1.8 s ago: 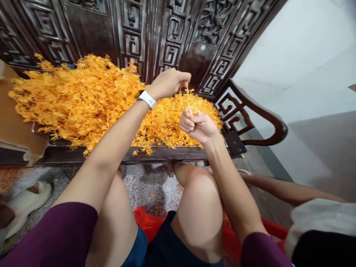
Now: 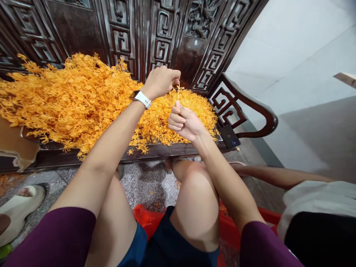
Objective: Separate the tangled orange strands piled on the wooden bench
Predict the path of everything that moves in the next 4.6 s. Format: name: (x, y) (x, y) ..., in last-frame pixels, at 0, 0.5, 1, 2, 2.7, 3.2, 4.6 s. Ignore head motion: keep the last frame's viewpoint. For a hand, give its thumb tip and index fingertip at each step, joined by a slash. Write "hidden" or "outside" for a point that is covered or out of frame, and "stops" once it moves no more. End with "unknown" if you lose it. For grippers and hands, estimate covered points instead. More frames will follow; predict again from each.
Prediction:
branched orange strand: (178, 90) (180, 89) (163, 74) (148, 60) (167, 41) (190, 68) (177, 64)
left hand: (174, 81)/(176, 86) (177, 78)/(180, 84) (159, 70)/(159, 76) (171, 76)/(167, 80) (165, 15)/(156, 37) (186, 49)/(179, 61) (179, 60)/(172, 68)
right hand: (174, 96)/(178, 113) (171, 100)/(181, 117) (164, 144)/(160, 147) (150, 184)/(149, 184) (169, 110)/(171, 106) (177, 90)/(174, 88) (190, 89)/(179, 99)

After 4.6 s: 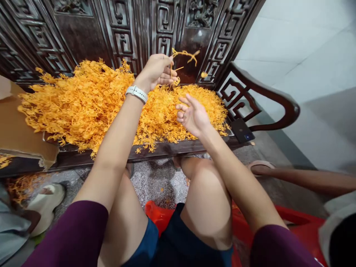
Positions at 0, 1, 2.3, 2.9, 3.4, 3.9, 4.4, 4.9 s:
branched orange strand: (178, 59) (185, 80) hidden (157, 43) (153, 37) (174, 47) (138, 57) (147, 39)
left hand: (180, 54)/(174, 63) (180, 89)/(182, 84) unknown
right hand: (193, 83)/(182, 95) (168, 100)/(177, 114) (156, 132)/(161, 135) (176, 92)/(176, 98) (180, 99)/(181, 99) (168, 93)/(175, 95) (160, 134)/(159, 137) (197, 88)/(190, 94)

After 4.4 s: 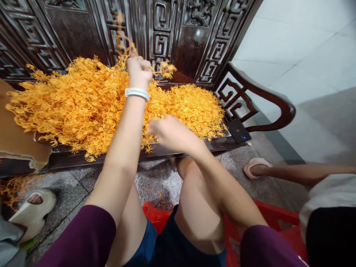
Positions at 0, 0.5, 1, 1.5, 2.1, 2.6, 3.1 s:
branched orange strand: (133, 53) (142, 34) (152, 47) (153, 41) (141, 43) (167, 37) (147, 35)
left hand: (136, 53)/(133, 51) (152, 40)/(149, 34) (157, 55)/(154, 49) (161, 46)/(157, 40) (150, 49)/(148, 42) (177, 47)/(174, 44) (155, 38)/(150, 38)
right hand: (156, 133)/(155, 137) (194, 87)/(187, 93) (155, 124)/(170, 135) (208, 85)/(199, 97) (172, 172)/(161, 171) (189, 86)/(187, 97) (197, 234)/(192, 224)

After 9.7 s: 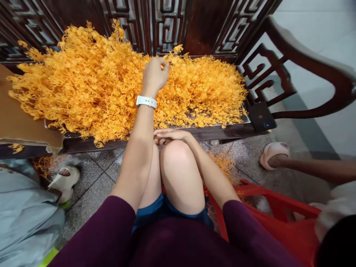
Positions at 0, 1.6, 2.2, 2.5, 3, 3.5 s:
left hand: (168, 65)/(168, 71) (191, 101)/(192, 95) (195, 87)/(197, 85) (191, 83)/(193, 78) (197, 84)/(205, 71) (192, 101)/(193, 97)

